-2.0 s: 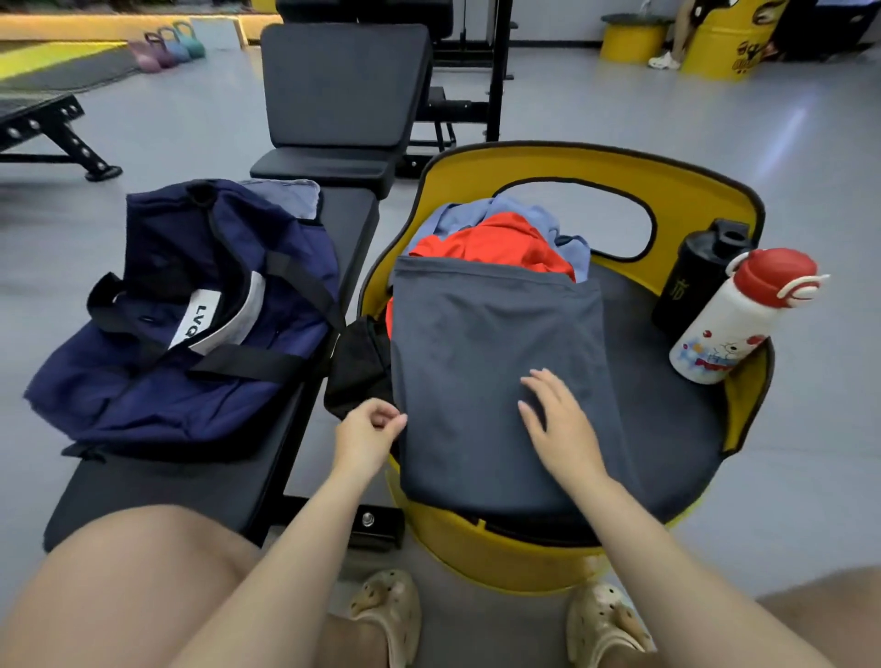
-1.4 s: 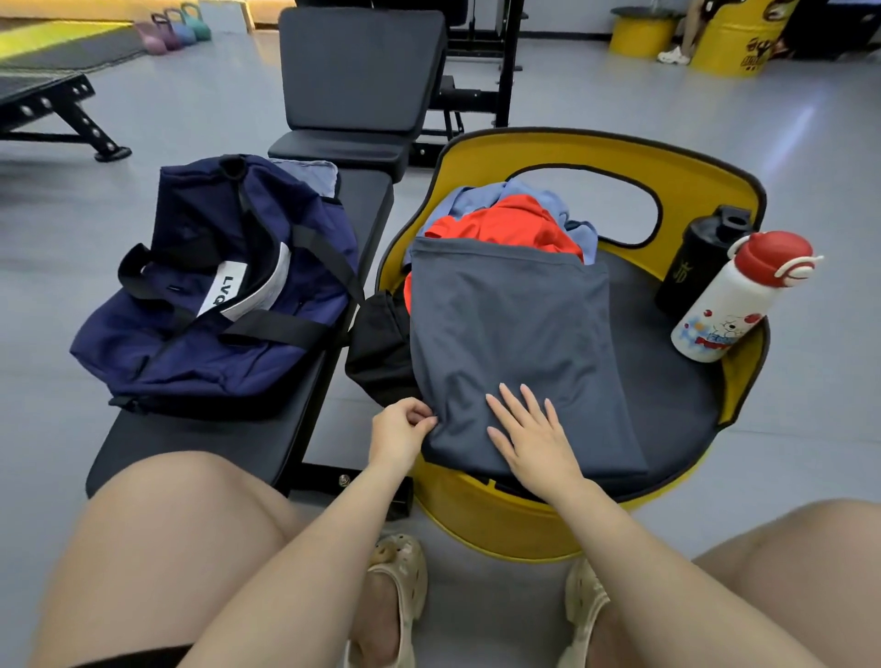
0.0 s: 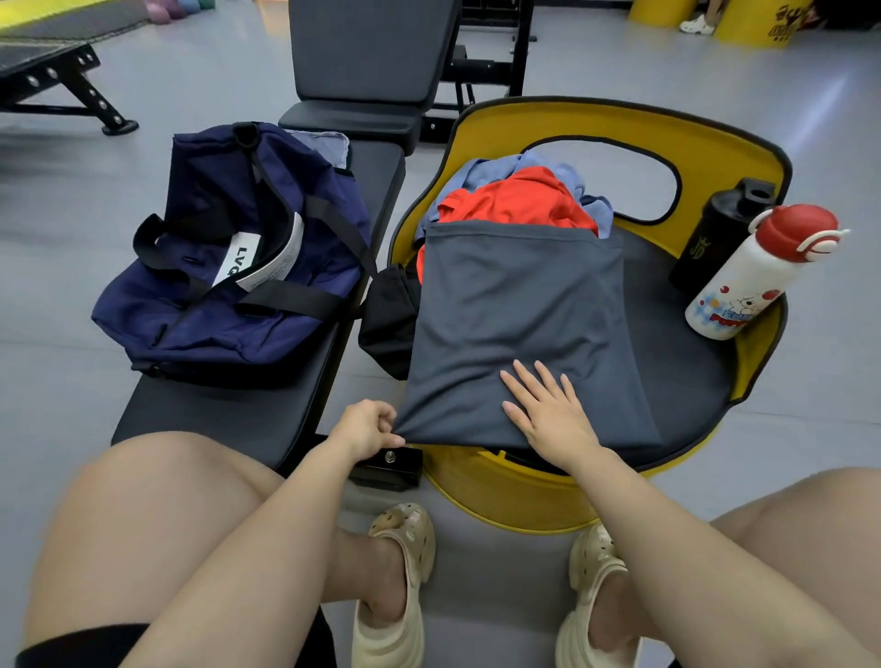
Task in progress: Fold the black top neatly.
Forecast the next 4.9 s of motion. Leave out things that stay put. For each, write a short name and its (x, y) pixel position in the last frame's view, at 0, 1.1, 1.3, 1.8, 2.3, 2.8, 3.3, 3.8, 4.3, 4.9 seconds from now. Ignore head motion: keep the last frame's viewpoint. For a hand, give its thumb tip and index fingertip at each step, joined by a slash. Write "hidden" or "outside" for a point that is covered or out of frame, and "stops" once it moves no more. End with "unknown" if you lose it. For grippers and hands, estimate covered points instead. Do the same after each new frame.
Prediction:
left hand: (401, 442)/(392, 425) (478, 310)/(470, 277) (483, 312)/(477, 278) (506, 287)/(508, 262) (468, 260)/(456, 230) (476, 344)/(468, 324) (482, 403)/(476, 392) (453, 426)/(495, 382) (422, 417)/(441, 395) (426, 392)/(439, 386)
right hand: (509, 403)/(506, 365) (570, 319)/(588, 291) (578, 323)/(599, 297) (542, 287)/(548, 257) (578, 283)/(596, 264) (564, 340)/(574, 308) (591, 388)/(596, 359) (593, 459)/(597, 394) (632, 436)/(608, 405) (663, 416)/(649, 407)

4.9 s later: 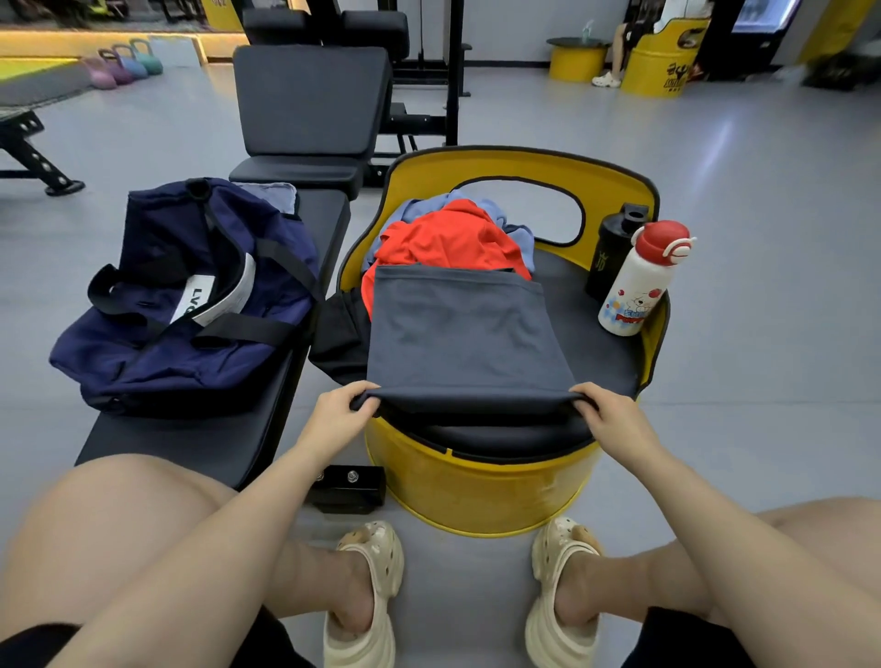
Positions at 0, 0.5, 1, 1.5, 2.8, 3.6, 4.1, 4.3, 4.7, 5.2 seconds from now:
black (dark grey) top: (465, 347) (483, 386) (492, 400) (488, 382) (484, 373) (481, 374) (482, 373) (481, 377) (479, 373) (488, 377)
left hand: (374, 400)/(385, 394) (376, 412)/(386, 406) (371, 397)/(379, 394) (382, 334)/(383, 342) (400, 390)/(398, 388) (371, 390)/(366, 395) (377, 385)/(384, 386) (371, 393)/(373, 399) (437, 374)/(441, 357) (477, 371)/(464, 336)
right hand: (577, 400)/(567, 394) (612, 419)/(600, 421) (615, 391)/(604, 393) (590, 345)/(589, 349) (513, 395)/(510, 375) (511, 395)/(509, 367) (512, 395)/(510, 367) (511, 395)/(509, 366) (496, 373)/(493, 358) (491, 365)/(492, 337)

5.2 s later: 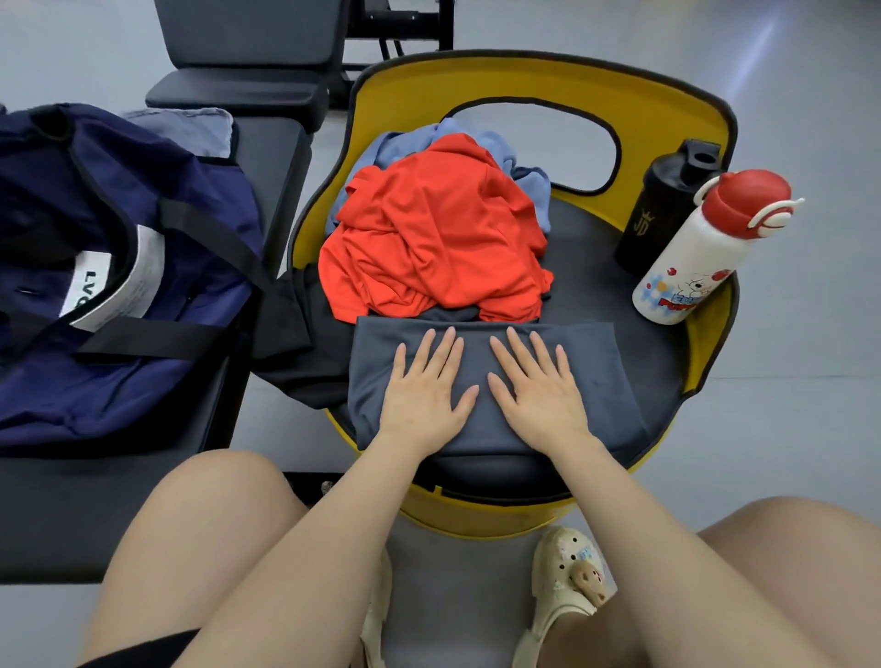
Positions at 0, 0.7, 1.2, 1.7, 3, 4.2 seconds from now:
black (dark grey) top: (489, 388) (508, 392) (501, 392) (502, 391) (523, 387) (544, 398)
left hand: (475, 381)/(459, 331) (453, 373)/(437, 333) (467, 365)/(458, 320) (439, 377)/(437, 340) (423, 344)/(403, 326) (499, 350)/(504, 345)
right hand: (493, 377)/(495, 331) (567, 366)/(586, 330) (508, 371)/(515, 344) (531, 377)/(542, 340) (481, 393)/(497, 348) (506, 336)/(512, 346)

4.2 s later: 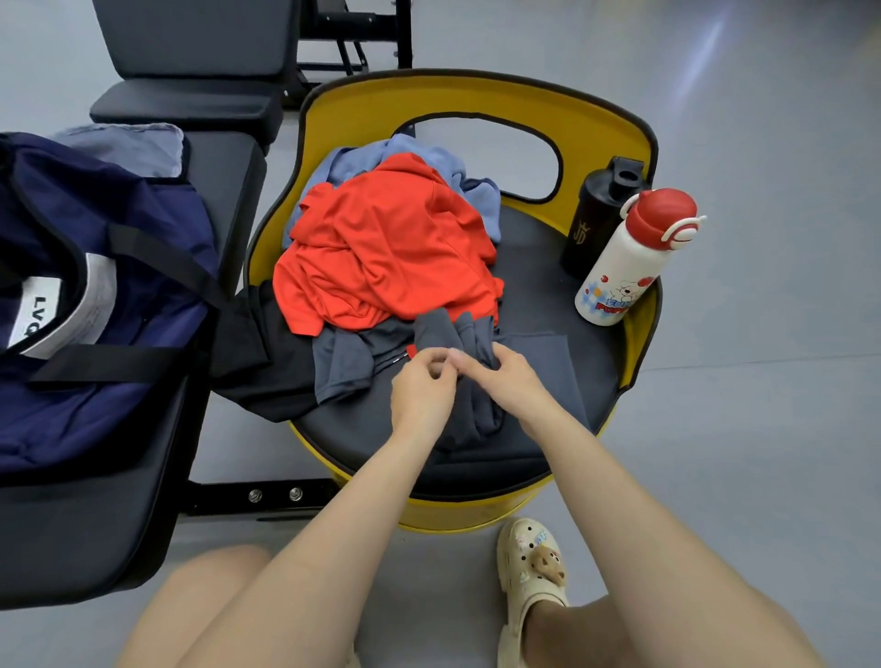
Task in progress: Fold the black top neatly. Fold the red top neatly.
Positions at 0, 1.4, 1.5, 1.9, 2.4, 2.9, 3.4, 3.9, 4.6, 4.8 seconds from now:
black (dark grey) top: (489, 402) (541, 375) (545, 371) (528, 385) (534, 382) (542, 366) (555, 340) (546, 345) (552, 315) (552, 315)
red T-shirt: (388, 248) (388, 248) (388, 248) (388, 248) (388, 248) (388, 248) (388, 248) (388, 248) (389, 264) (380, 270)
left hand: (447, 359)/(453, 353) (519, 436)/(539, 374) (544, 423)/(541, 370) (517, 378)/(510, 331) (521, 370)/(515, 332) (538, 385)/(524, 343) (553, 356)/(537, 322) (529, 342)/(531, 302) (306, 238)/(285, 199) (325, 233)/(308, 191)
right hand: (451, 347)/(459, 355) (565, 381)/(583, 342) (571, 369)/(594, 322) (535, 373)/(535, 338) (539, 366)/(542, 333) (546, 370)/(549, 335) (560, 346)/(562, 314) (558, 345)/(560, 315) (384, 231)/(392, 193) (345, 216)/(353, 171)

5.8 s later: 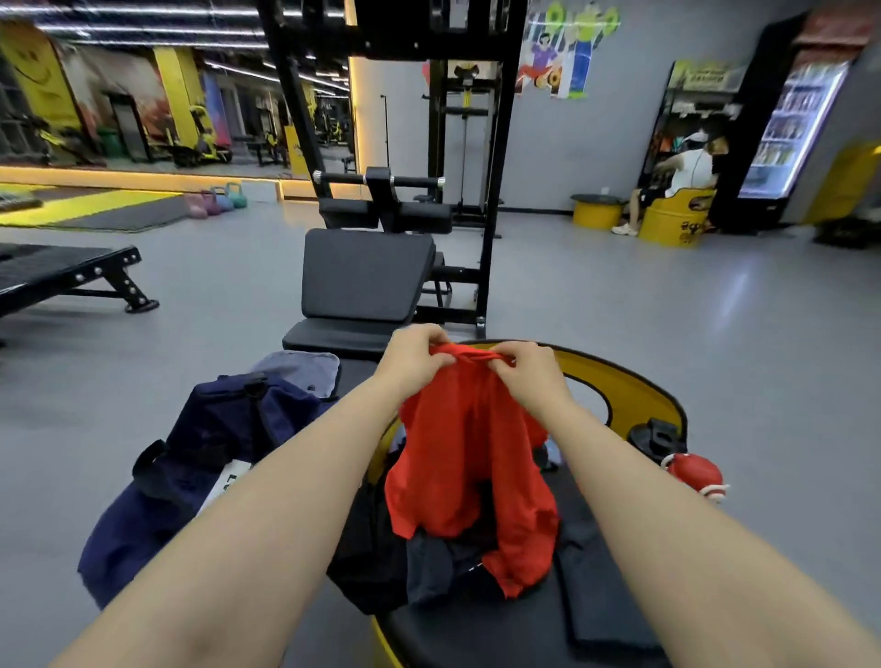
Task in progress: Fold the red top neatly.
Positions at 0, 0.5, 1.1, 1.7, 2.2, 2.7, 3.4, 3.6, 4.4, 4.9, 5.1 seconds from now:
red T-shirt: (471, 455) (482, 408) (508, 378) (511, 373) (512, 372) (531, 414) (490, 418) (506, 420) (559, 382) (552, 400) (572, 394)
left hand: (452, 357)/(449, 349) (473, 201)/(456, 181) outside/(569, 10) outside outside (390, 92)/(407, 99) (473, 86)/(450, 123) (431, 300)/(451, 194) outside/(421, 46) (413, 170)/(417, 167) (378, 101)/(376, 121)
right hand: (489, 356)/(484, 355) (535, 190)/(523, 192) outside (582, 142)/(596, 30) (647, 208)/(610, 194) (772, 111)/(687, 119) (681, 153)/(711, 151) (707, 105)/(703, 129) (840, 25)/(816, 65) (868, 22)/(845, 40) (866, 39)/(853, 63)

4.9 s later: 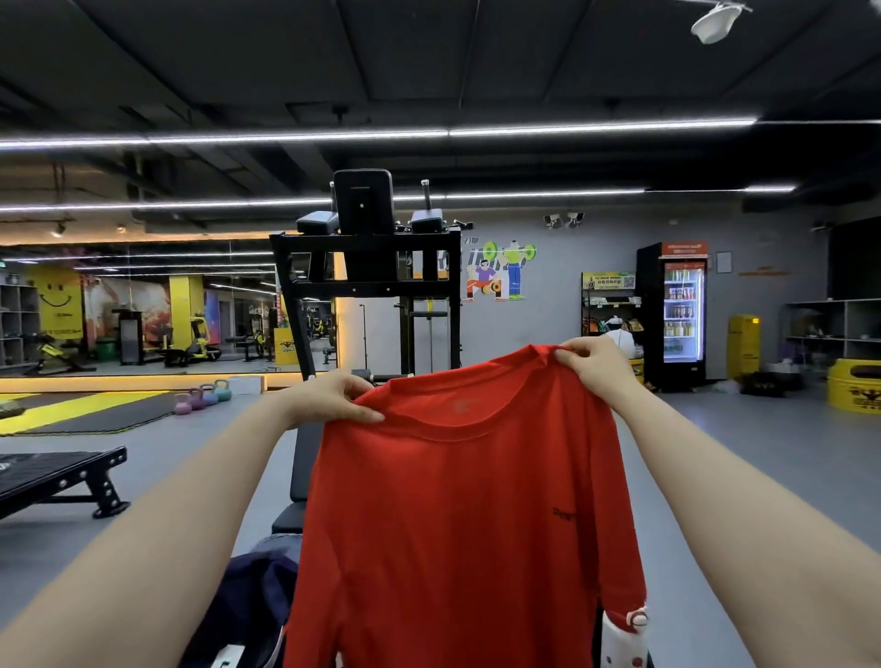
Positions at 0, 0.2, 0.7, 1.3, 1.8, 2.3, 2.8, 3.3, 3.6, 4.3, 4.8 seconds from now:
red T-shirt: (465, 521) (476, 516) (461, 518) (474, 503) (469, 508) (471, 514) (457, 510) (461, 513) (461, 514) (451, 524) (463, 549)
left hand: (389, 419)/(390, 413) (375, 392)/(374, 396) (356, 379)/(360, 373) (357, 355)/(361, 364) (368, 361)/(373, 369) (342, 368)/(342, 372) (340, 358)/(341, 360) (347, 359)/(346, 362) (363, 362)/(373, 369) (369, 362)/(357, 374) (383, 366)/(372, 371)
right hand: (550, 351)/(547, 355) (549, 358)/(551, 363) (564, 378)/(561, 378) (563, 356)/(563, 363) (565, 345)/(565, 361) (552, 392)/(559, 394) (566, 375)/(571, 375) (589, 368)/(584, 366) (564, 371)/(557, 367) (545, 383)/(549, 385) (528, 372)/(549, 390)

